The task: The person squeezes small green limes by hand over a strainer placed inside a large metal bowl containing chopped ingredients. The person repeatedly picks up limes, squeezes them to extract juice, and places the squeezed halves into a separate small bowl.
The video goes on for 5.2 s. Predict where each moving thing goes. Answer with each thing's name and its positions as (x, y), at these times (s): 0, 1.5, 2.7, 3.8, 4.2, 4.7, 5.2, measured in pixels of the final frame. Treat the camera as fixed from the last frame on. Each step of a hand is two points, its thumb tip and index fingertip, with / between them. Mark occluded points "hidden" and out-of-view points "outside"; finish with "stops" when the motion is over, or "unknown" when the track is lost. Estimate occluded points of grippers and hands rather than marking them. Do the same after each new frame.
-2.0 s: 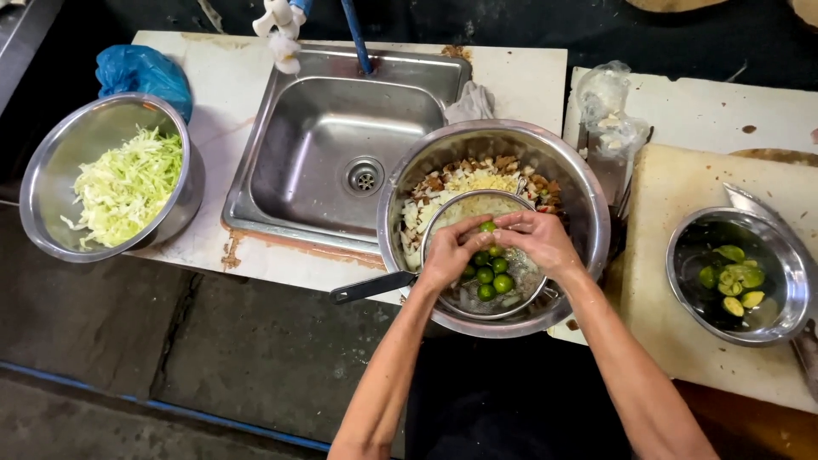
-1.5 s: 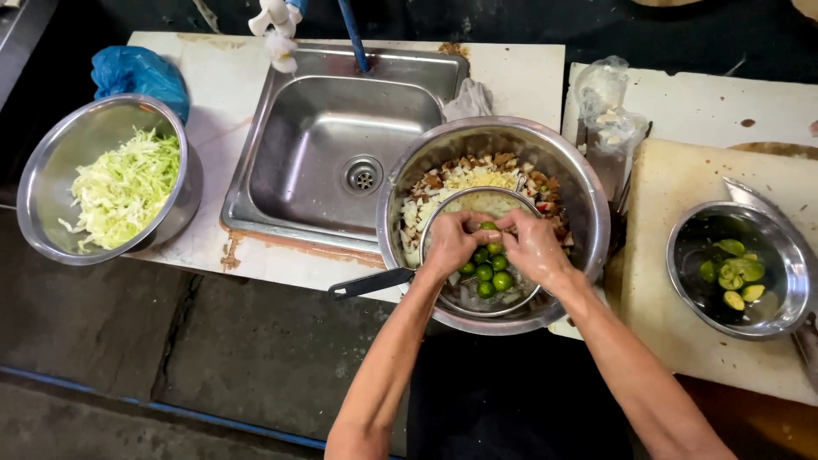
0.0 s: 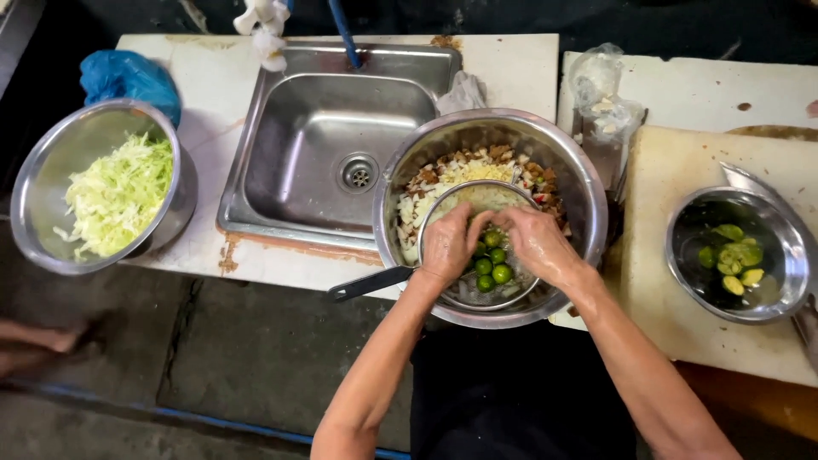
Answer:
small green lime: (489, 222) (695, 255) stops
left hand: (495, 217)/(472, 224) (477, 227)/(485, 222) (498, 235)/(499, 208) (495, 231)/(477, 246) (483, 229)/(481, 235) (483, 222)/(466, 241) (459, 231)/(466, 230)
right hand: (509, 233)/(492, 224) (493, 251)/(489, 219) (498, 230)/(496, 226) (501, 226)/(496, 230) (498, 227)/(492, 226) (490, 258)/(496, 248) (494, 246)/(494, 223)

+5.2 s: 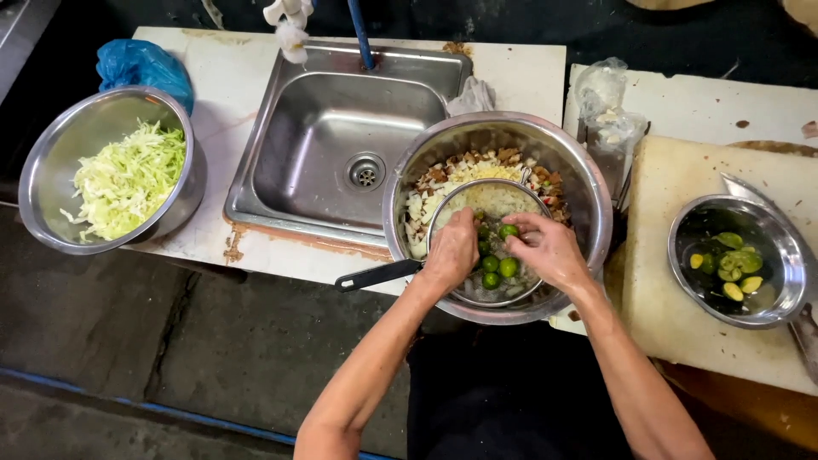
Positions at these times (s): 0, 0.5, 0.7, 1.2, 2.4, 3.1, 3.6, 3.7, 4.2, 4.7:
small green lime: (509, 231) (501, 233) (502, 232) (502, 229) (498, 224) (498, 231) (486, 231) (490, 228) (603, 239) (739, 253)
left hand: (468, 229)/(475, 228) (482, 233)/(500, 232) (497, 230)/(502, 226) (498, 230)/(501, 227) (492, 230)/(499, 227) (502, 238)/(492, 233) (479, 242)/(472, 237) (481, 235)/(477, 231) (496, 227)/(496, 207) (736, 220)/(731, 209)
right hand: (503, 244)/(503, 222) (501, 249)/(500, 224) (508, 243)/(504, 223) (515, 227)/(515, 221) (499, 236)/(499, 229) (506, 232)/(496, 225) (496, 239)/(476, 221) (500, 236)/(481, 218) (522, 231)/(515, 216) (757, 260)/(750, 240)

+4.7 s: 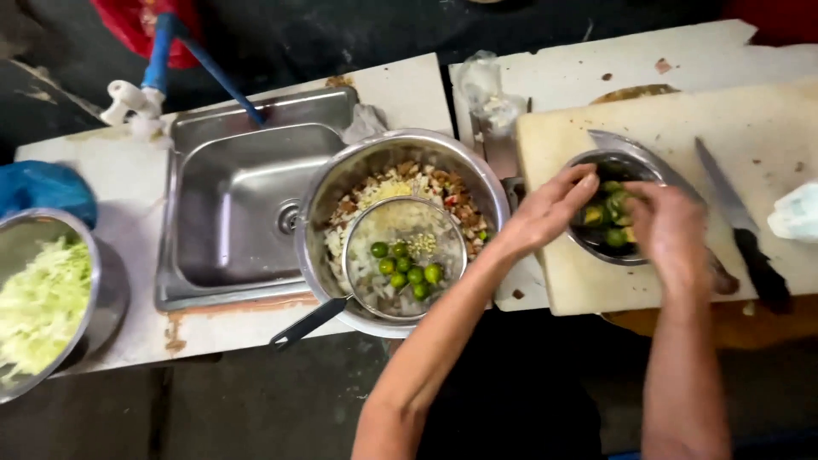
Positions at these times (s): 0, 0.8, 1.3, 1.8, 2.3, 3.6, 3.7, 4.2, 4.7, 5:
small green lime: hidden (430, 271) (408, 248) (410, 246) (410, 236) (412, 227) (411, 227) (418, 233) (419, 234) (418, 225)
left hand: (588, 181)/(592, 168) (399, 264)/(399, 245) (419, 257)/(406, 229) (412, 251)/(417, 239) (420, 246)/(413, 238) (418, 231)/(405, 238) (416, 233)/(410, 240) (408, 249)/(403, 230) stops
right hand: (633, 204)/(624, 188) (436, 284)/(423, 262) (415, 247)/(412, 230) (413, 244)/(405, 241) (420, 235)/(411, 229) (427, 235)/(418, 230) (425, 232)/(416, 226) (410, 242)/(404, 226) (419, 245)/(422, 238) (415, 235)/(435, 242)

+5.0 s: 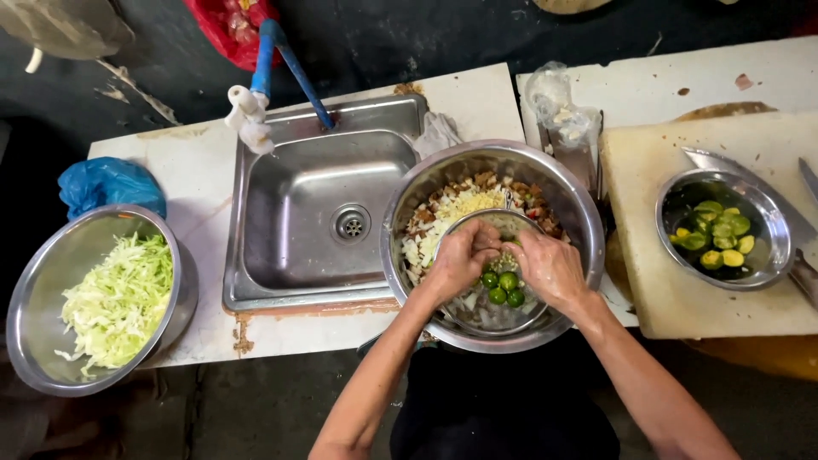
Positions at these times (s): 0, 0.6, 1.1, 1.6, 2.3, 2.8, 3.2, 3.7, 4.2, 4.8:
small green lime: (507, 238) (532, 232) hidden hidden hidden hidden hidden hidden hidden hidden
left hand: (498, 260)/(498, 242) (488, 259)/(491, 243) (497, 267)/(503, 256) (510, 304)/(516, 284) (504, 275)/(497, 254) (501, 262)/(499, 252) (506, 265)/(504, 250) (507, 266)/(502, 242) (509, 261)/(505, 244) (501, 257)/(500, 249)
right hand: (504, 248)/(524, 255) (518, 236)/(520, 248) (562, 228)/(558, 224) (653, 230)/(644, 216) (508, 273)/(510, 251) (505, 271)/(505, 255) (517, 258)/(514, 256) (514, 258)/(516, 251) (511, 254)/(509, 243) (507, 258)/(499, 251)

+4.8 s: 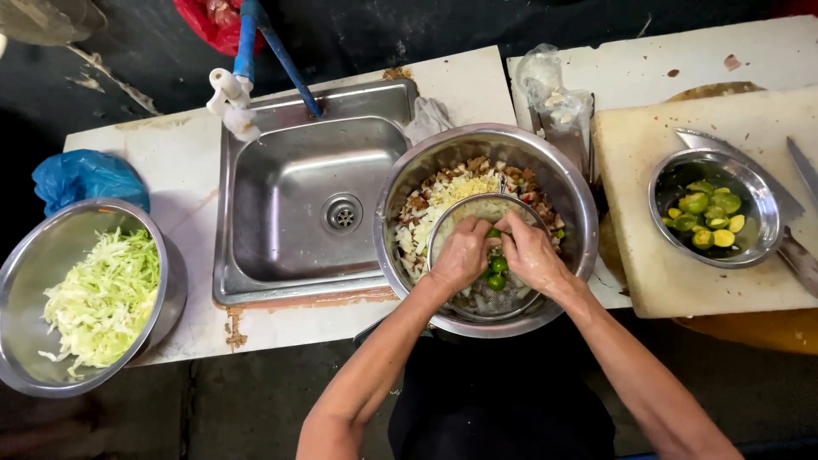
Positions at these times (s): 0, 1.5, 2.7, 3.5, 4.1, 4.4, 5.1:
left hand: (496, 240)/(495, 232) (482, 242)/(494, 242) (494, 250)/(503, 254) (504, 250)/(497, 223) (510, 248)/(513, 224) (522, 244)/(517, 225) (497, 247)/(498, 231)
right hand: (504, 240)/(495, 233) (504, 242)/(492, 235) (682, 211)/(679, 198) (504, 249)/(509, 230) (508, 248)/(506, 237) (510, 235)/(505, 226) (506, 238)/(504, 236)

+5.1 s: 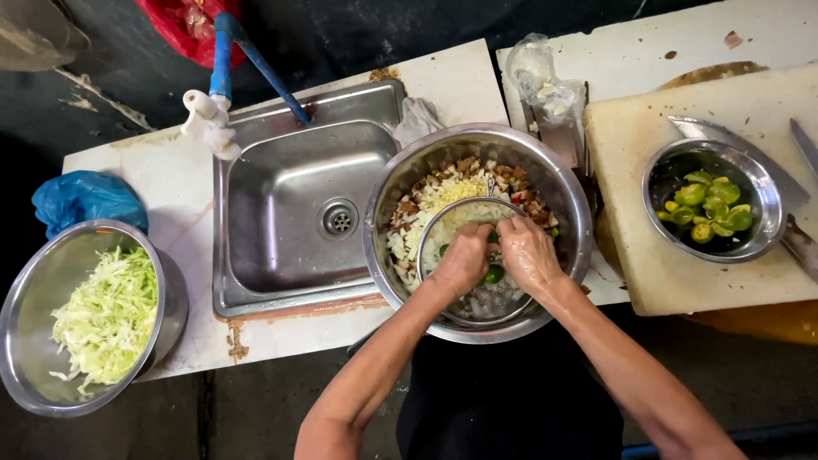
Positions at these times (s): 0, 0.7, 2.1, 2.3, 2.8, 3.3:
left hand: (495, 248)/(495, 232) (496, 245)/(487, 242) (480, 240)/(496, 205) (477, 250)/(496, 219) (459, 248)/(461, 240) (451, 265)/(461, 246)
right hand: (504, 238)/(501, 236) (507, 243)/(498, 240) (487, 242)/(485, 226) (491, 244)/(490, 234) (491, 235)/(492, 233) (498, 248)/(493, 241)

